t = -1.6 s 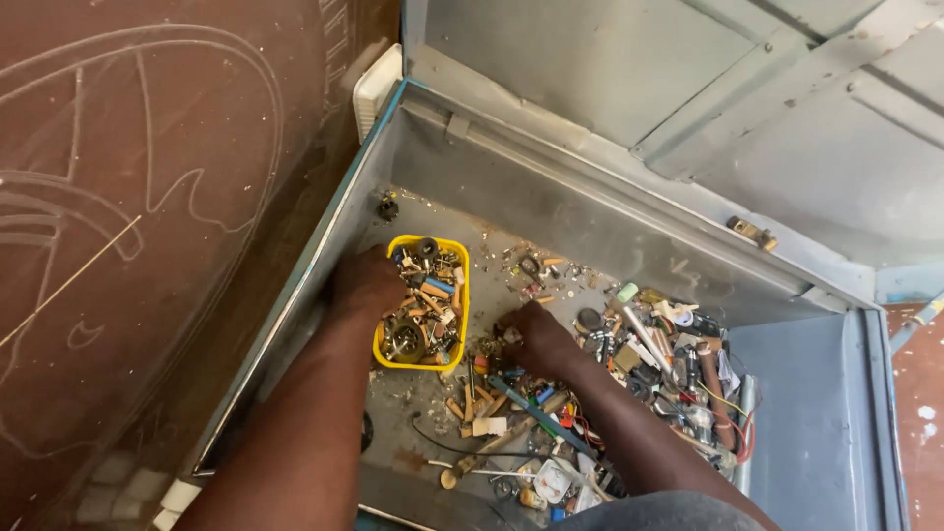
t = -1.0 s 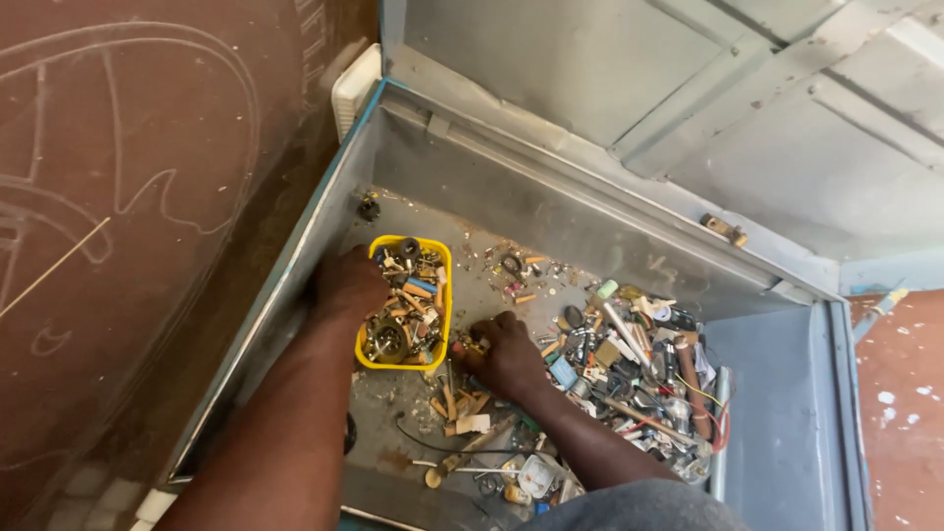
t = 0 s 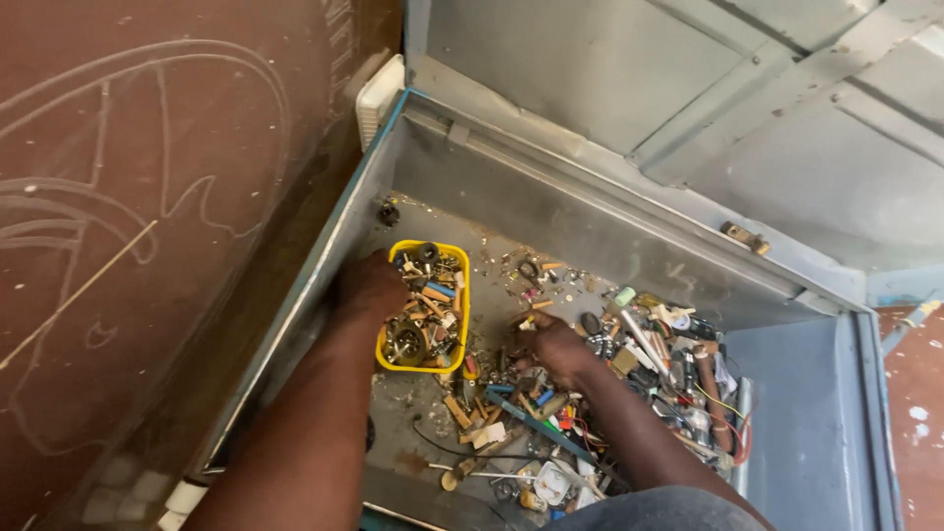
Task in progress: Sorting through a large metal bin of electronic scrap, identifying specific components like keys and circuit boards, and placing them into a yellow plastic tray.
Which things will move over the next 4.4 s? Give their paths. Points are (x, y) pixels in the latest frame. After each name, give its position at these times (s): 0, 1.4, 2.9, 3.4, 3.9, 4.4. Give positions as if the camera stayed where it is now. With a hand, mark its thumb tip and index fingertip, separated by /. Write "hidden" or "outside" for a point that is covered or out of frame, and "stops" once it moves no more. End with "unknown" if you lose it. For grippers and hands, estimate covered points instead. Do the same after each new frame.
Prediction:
silver key: (528, 320) (396, 338) stops
small blue cylindrical part: hidden hidden (520, 351) (443, 287) (422, 298) (422, 298)
right hand: (511, 341)/(505, 323) (544, 357)/(563, 362) (511, 335)/(511, 323) (451, 305)/(445, 280) (461, 312)/(444, 255) (533, 271)/(521, 248)

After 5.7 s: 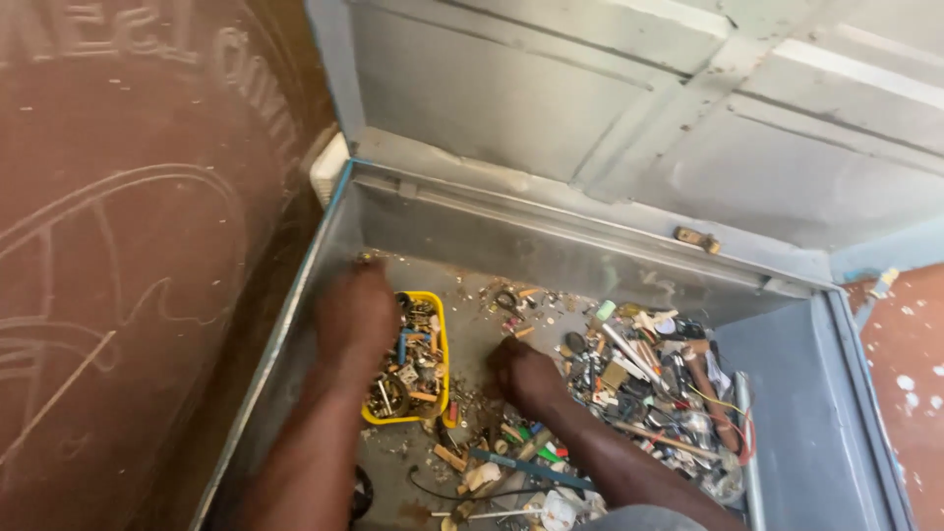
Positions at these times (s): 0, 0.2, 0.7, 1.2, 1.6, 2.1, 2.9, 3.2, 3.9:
left hand: (374, 286)/(379, 284) (387, 225)/(403, 200) (389, 278)/(371, 283) (391, 274)/(368, 277) (377, 284)/(374, 290) (383, 279)/(377, 287) (382, 269)/(379, 274) stops
right hand: (499, 372)/(496, 370) (524, 352)/(525, 359) (580, 328)/(577, 313) (508, 412)/(510, 401) (497, 404)/(505, 412) (522, 375)/(508, 368) (513, 389)/(503, 379) (518, 394)/(505, 388) (519, 391)/(502, 389)

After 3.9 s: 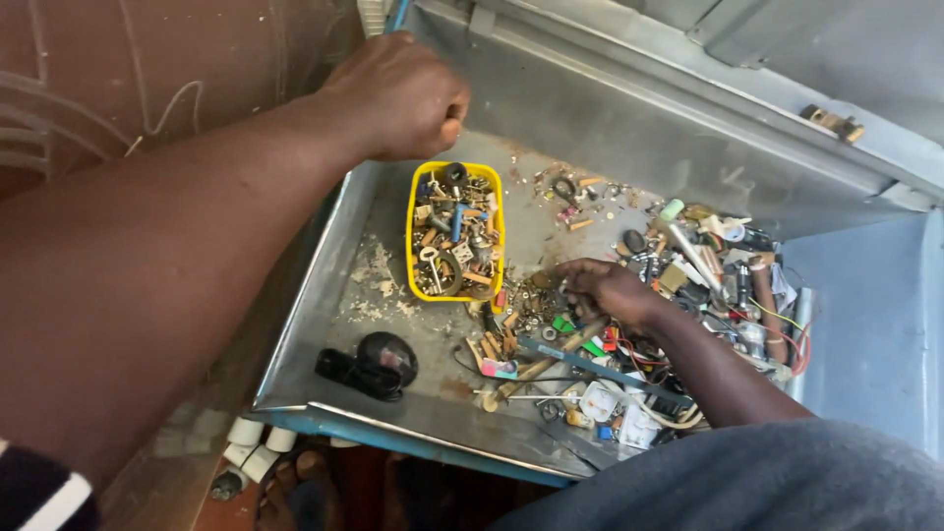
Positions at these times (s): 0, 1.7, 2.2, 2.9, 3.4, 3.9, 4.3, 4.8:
blue hacksaw blade: (602, 370) outside outside hidden hidden hidden hidden hidden
short silver metal tube: (693, 255) (693, 255) (693, 255) (693, 255) (693, 255) (677, 257) (669, 287) (669, 287)
right hand: (575, 280)/(554, 277) outside outside (775, 373)/(735, 354) (654, 375)/(651, 359) (713, 297)/(736, 275) (741, 278)/(732, 268) (785, 263)/(762, 255)

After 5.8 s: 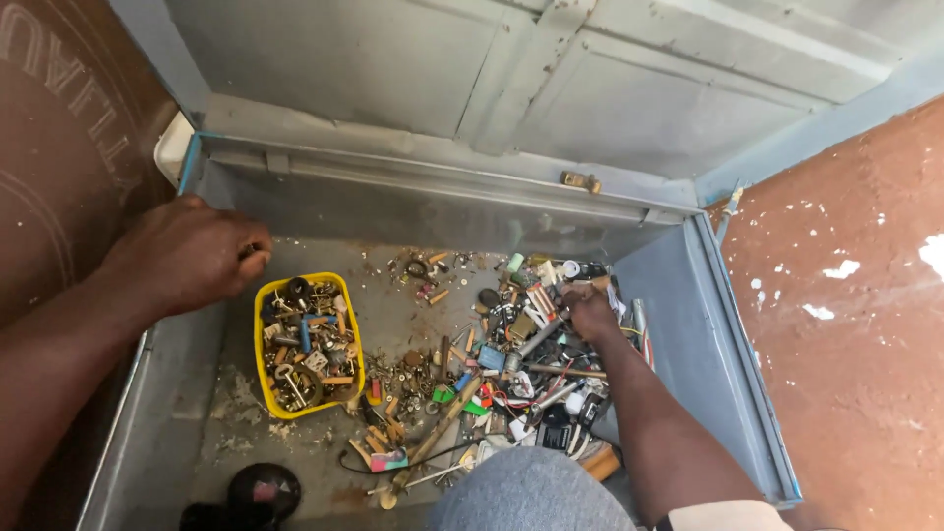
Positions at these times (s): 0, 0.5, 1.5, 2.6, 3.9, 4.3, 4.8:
red and white blister pack of batteries: (541, 302) (537, 302) (514, 230) (496, 227) (471, 234) (470, 219) (480, 220)
small black plug with metal prongs: hidden hidden (589, 190) (582, 199) (567, 227) (579, 219) (592, 216)
left hand: (248, 258)/(237, 273) (250, 250)/(231, 272) (494, 263)/(496, 224) (459, 224)/(493, 199) (483, 286)/(484, 183) (484, 266)/(482, 218) (491, 254)/(475, 234)
right hand: (566, 289)/(557, 294) (534, 306)/(556, 301) (549, 215)/(531, 220) (545, 222)/(527, 240) (520, 241)/(505, 260) (535, 229)/(508, 210) (546, 229)/(526, 217)

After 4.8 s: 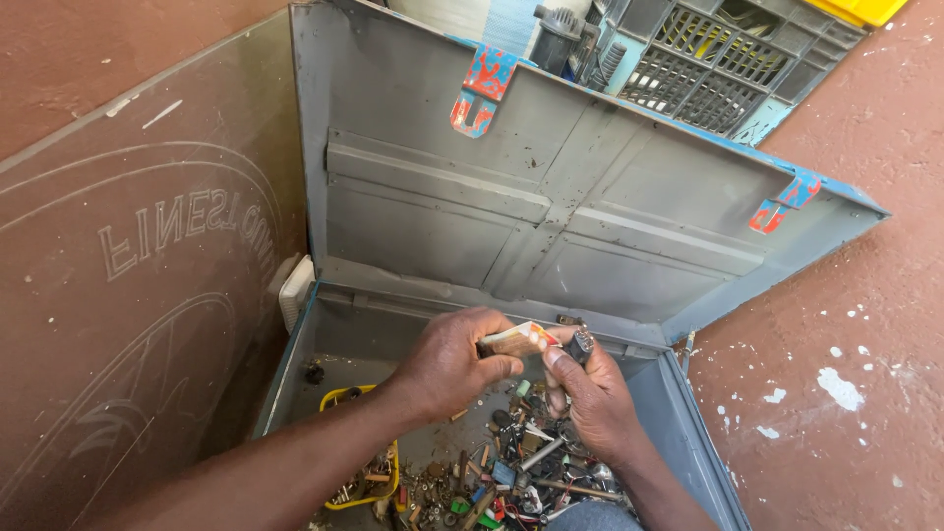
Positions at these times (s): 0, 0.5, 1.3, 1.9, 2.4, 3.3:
red and white blister pack of batteries: (519, 341) (508, 352) (518, 327) (524, 325) (532, 325) (522, 329)
left hand: (519, 365)/(509, 353) (494, 340)/(497, 336) (503, 329)/(498, 339) (494, 323)/(508, 335) (512, 327)/(521, 340) (492, 320)/(487, 345)
right hand: (551, 352)/(538, 345) (538, 361)/(516, 333) (553, 345)/(525, 362) (551, 347)/(532, 345) (551, 349)/(519, 348) (559, 342)/(537, 370)

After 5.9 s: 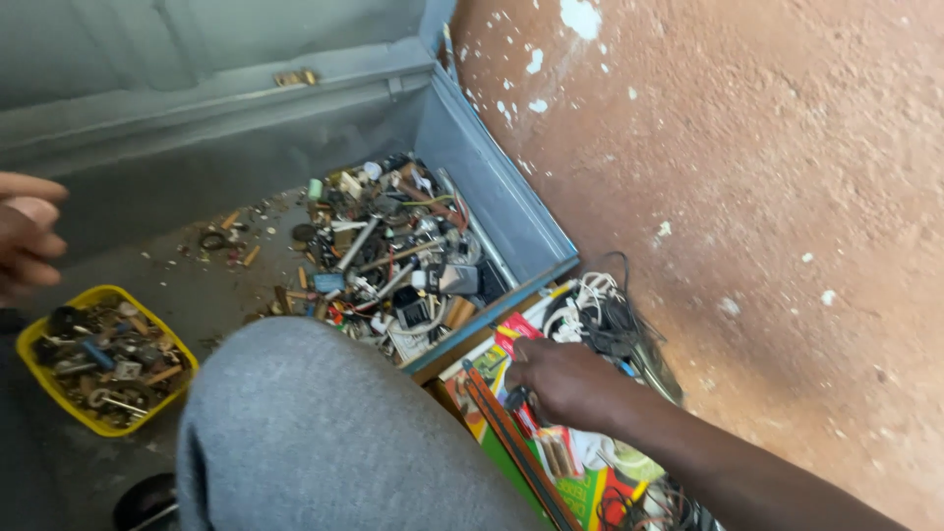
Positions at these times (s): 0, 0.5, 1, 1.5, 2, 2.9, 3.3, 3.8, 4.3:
thin metal rod: (392, 258) (392, 258) (392, 258) (366, 226) (378, 238) (376, 169) (385, 181) (393, 170) (526, 310)
red wire: hidden hidden hidden hidden hidden hidden (458, 224) (458, 231) (612, 416)
left hand: (55, 214)/(70, 192) (86, 252)/(103, 243) (259, 245)/(267, 237) (284, 287)/(289, 277) (247, 282)/(252, 273) (232, 309)/(235, 288) (226, 303)/(230, 286) (232, 307)/(233, 291) (222, 311)/(224, 293)
right hand: (546, 397)/(514, 392) (485, 295)/(476, 288) (408, 244)/(396, 226) (393, 240)/(387, 239) (401, 255)/(399, 226) (381, 189)/(392, 179) (402, 180)/(402, 195) (401, 169)/(397, 177) (534, 314)/(544, 333)

